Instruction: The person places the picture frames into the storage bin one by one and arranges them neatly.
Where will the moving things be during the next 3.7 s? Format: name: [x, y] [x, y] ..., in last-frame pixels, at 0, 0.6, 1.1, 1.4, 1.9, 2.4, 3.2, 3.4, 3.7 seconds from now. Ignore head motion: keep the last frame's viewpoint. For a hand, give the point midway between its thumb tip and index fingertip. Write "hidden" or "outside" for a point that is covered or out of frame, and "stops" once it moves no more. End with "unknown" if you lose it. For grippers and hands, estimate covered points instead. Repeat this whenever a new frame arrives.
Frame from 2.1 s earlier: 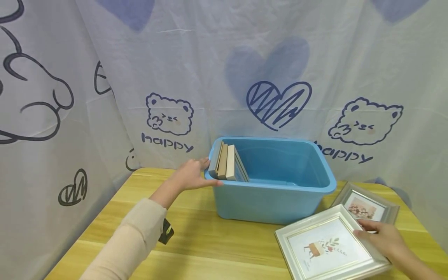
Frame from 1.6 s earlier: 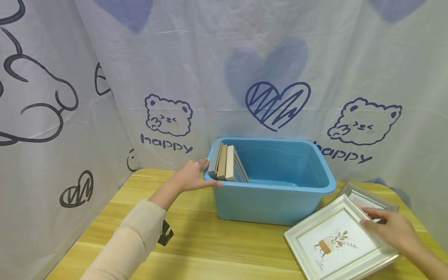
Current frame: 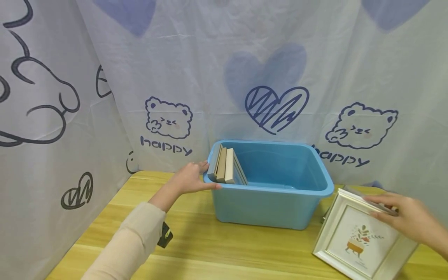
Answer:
white picture frame with plant print: [363, 240] [363, 241] [365, 241] [366, 240] [366, 241] [367, 242] [371, 247] [373, 251] [368, 244]
right hand: [359, 204] [355, 205] [338, 196] [332, 192] [331, 189] [330, 191] [329, 206] [328, 210] [328, 214]

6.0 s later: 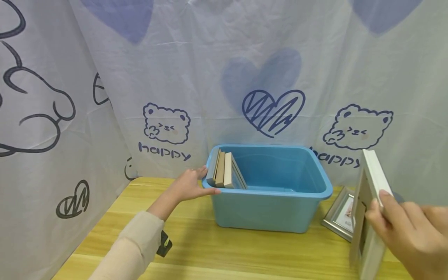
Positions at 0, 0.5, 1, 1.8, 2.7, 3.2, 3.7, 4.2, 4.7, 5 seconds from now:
white picture frame with plant print: [369, 219] [360, 195] [351, 172] [313, 137] [283, 147] [269, 158] [261, 168] [254, 170] [248, 171] [245, 171]

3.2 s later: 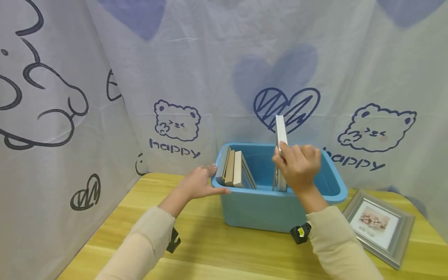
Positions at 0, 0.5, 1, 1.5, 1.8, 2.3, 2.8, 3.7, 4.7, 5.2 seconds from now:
white picture frame with plant print: [281, 159] [272, 169] [265, 170] [259, 171] [255, 171] [251, 173] stops
right hand: [277, 144] [267, 154] [258, 159] [249, 164] [245, 169] [241, 176] [239, 182] [241, 180] [262, 178] [282, 175]

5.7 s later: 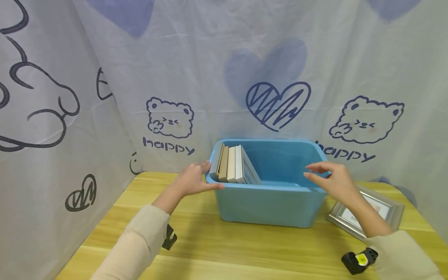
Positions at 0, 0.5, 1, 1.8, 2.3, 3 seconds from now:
right hand: [299, 169] [324, 172] [341, 181] [368, 200] [382, 210] [381, 213]

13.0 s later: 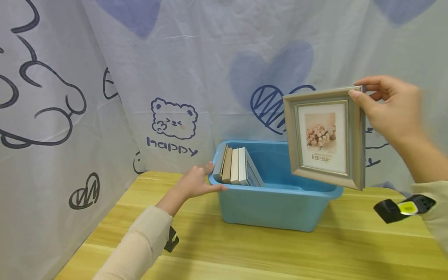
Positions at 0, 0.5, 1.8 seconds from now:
silver picture frame with flower print: [323, 139] [308, 144] [291, 164]
right hand: [346, 90] [325, 103] [307, 129]

